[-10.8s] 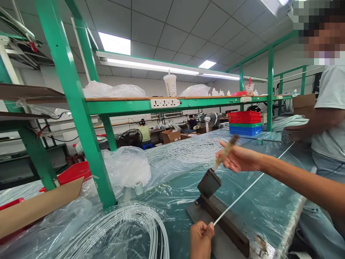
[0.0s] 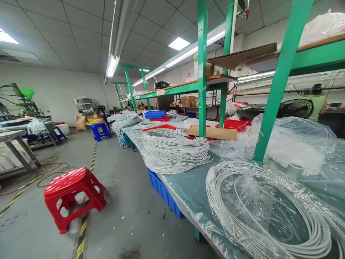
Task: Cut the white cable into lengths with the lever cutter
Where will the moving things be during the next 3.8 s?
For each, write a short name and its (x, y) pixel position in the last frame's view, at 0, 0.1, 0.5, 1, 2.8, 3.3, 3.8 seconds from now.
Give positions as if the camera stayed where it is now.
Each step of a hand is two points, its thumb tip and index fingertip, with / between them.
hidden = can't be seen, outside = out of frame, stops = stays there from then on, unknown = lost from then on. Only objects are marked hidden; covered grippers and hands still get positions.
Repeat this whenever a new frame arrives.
white cable: (270, 205) (270, 205) (344, 232) hidden hidden hidden hidden

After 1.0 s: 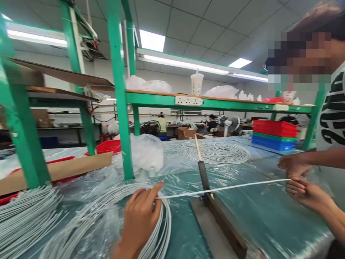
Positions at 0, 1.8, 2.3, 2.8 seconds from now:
white cable: (216, 190) (239, 221) (242, 209) (237, 208)
right hand: (290, 180)/(299, 188) (163, 219)/(156, 231) (209, 148)/(204, 151) (200, 135)/(196, 142)

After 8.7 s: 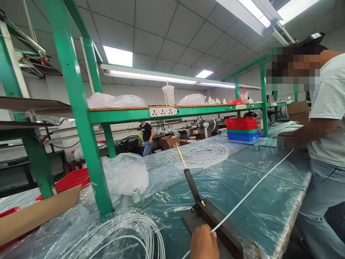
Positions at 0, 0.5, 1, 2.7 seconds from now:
white cable: (234, 209) (232, 204) (224, 211) (194, 210)
lever cutter with wooden handle: (188, 173) (188, 173) (188, 172) (221, 204)
left hand: (210, 230)/(212, 228) (210, 220)/(207, 238) (207, 224)/(204, 238) (194, 217)/(199, 222)

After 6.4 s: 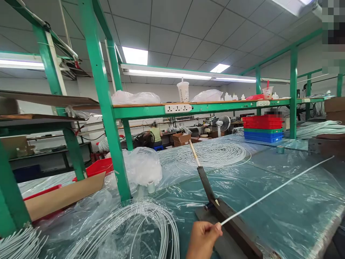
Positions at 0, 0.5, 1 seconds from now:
right hand: (205, 217)/(205, 240) (194, 143)/(193, 149) (203, 135)/(197, 145)

